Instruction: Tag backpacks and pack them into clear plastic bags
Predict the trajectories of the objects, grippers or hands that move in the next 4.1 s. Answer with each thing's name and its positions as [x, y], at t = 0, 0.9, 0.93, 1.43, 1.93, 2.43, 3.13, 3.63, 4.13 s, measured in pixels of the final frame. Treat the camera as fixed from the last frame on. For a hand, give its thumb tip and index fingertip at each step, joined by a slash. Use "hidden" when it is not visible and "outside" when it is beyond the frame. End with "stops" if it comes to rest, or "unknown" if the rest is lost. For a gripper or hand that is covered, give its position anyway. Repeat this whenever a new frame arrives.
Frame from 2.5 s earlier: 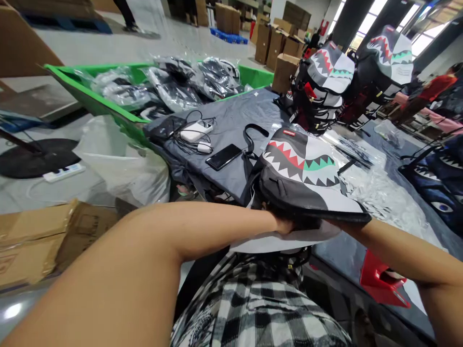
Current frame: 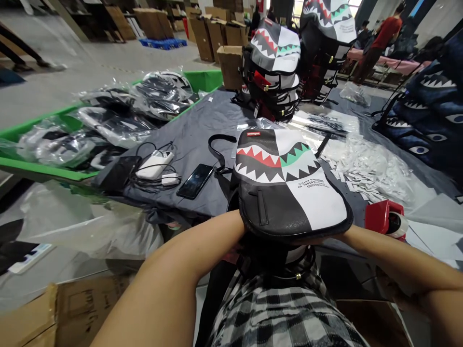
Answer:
black and white shark-mouth backpack: hidden [284, 192] [285, 191] [283, 189] [285, 188] [290, 179] [287, 170] [283, 171] [295, 176]

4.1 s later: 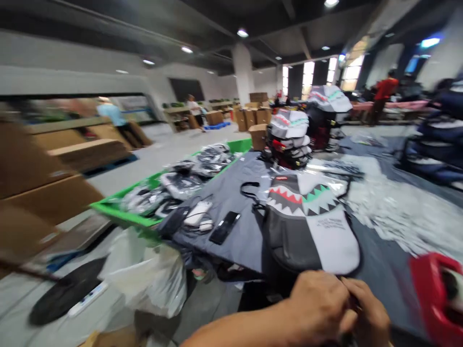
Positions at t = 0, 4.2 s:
black and white shark-mouth backpack: [307, 222] [293, 226]
left hand: [349, 311]/[339, 302] outside/[330, 335]

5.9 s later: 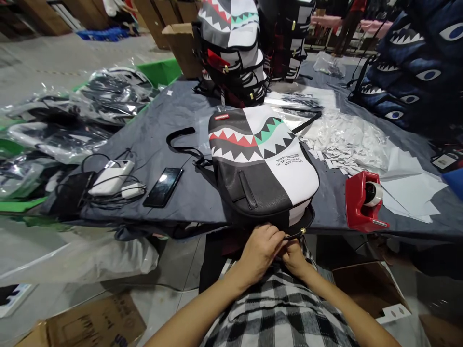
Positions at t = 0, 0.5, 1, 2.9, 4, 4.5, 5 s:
black and white shark-mouth backpack: [262, 166] [256, 167] [258, 168] [250, 163] stops
white tissue paper sheet: hidden hidden hidden hidden [256, 254] [243, 241] [261, 238]
left hand: [284, 241]/[284, 238] [282, 238]/[271, 247] [285, 242]/[276, 248] [271, 243]/[278, 230] [251, 248]/[257, 247] [224, 225]/[221, 222] [251, 230]/[254, 228]
right hand: [277, 242]/[271, 247] [297, 241]/[298, 232] [307, 217]/[303, 211] unknown

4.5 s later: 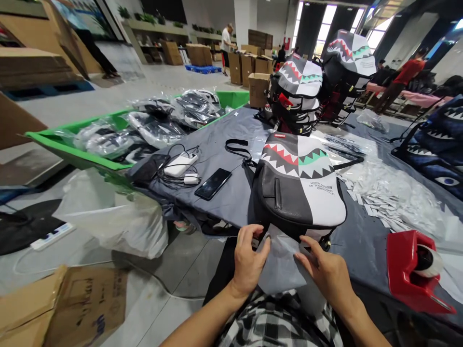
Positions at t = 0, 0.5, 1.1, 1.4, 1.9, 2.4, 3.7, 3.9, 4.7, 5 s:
black and white shark-mouth backpack: [298, 188] [298, 188] [295, 189] [298, 188] [297, 191] [299, 192] [307, 180] [304, 181] [298, 182] [299, 182]
white tissue paper sheet: [284, 262] [300, 266] [318, 258] [321, 257] [298, 264] [294, 261] [309, 226] [309, 238] [301, 241] [301, 241]
left hand: [266, 239]/[265, 234] [292, 254]/[296, 253] [293, 255]/[300, 252] [294, 257]/[298, 256] [285, 258]/[291, 256] [287, 258]/[282, 257] [288, 219]/[289, 228] [287, 238]/[286, 242] [287, 238]/[289, 230] [290, 238]/[284, 240]
right hand: [300, 254]/[300, 239] [309, 266]/[312, 255] [327, 234]/[334, 238] [335, 253]/[337, 248] [324, 265]/[318, 261] [317, 256]/[320, 259] [335, 243]/[330, 243] [337, 239]/[326, 244] [317, 248]/[310, 236] [314, 239]/[312, 241]

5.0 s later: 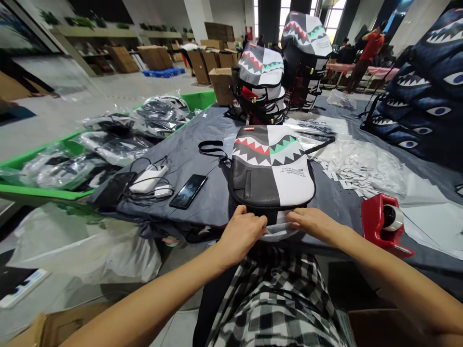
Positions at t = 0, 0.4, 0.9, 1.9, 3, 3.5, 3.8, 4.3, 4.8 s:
white tissue paper sheet: [279, 227] [288, 226] [286, 229] [281, 229] [284, 229] [283, 236] [275, 241] [293, 238] [295, 236]
left hand: [267, 226]/[261, 229] [273, 231]/[274, 237] [270, 233]/[269, 237] [265, 232]/[259, 227] [266, 234]/[259, 234] [258, 244]/[263, 246] [252, 253]/[260, 254] [294, 232]/[283, 241] [299, 243]/[286, 254]
right hand: [292, 222]/[291, 224] [296, 222]/[296, 223] [299, 213]/[303, 219] [301, 210]/[300, 216] [305, 212]/[300, 213] [312, 228]/[309, 229] [304, 237]/[302, 237] [309, 233]/[305, 234] [309, 225]/[304, 230]

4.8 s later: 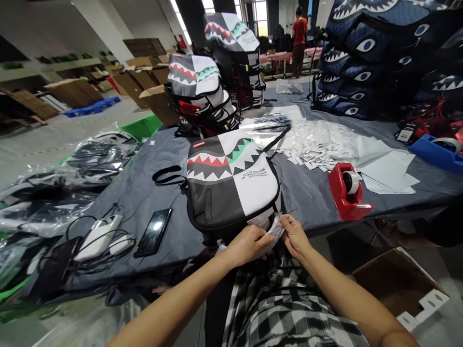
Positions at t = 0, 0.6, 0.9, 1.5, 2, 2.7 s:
white tissue paper sheet: [272, 232] [274, 228] [257, 229] [251, 239] [248, 237] [277, 228]
left hand: [276, 238]/[268, 253] [268, 242]/[264, 242] [267, 243]/[260, 244] [227, 237]/[230, 235] [239, 247]/[239, 232] [277, 227]/[272, 241]
right hand: [281, 217]/[281, 222] [284, 217]/[284, 213] [267, 234]/[269, 234] [267, 241]/[266, 227] [260, 230]/[258, 222] [286, 222]/[281, 213]

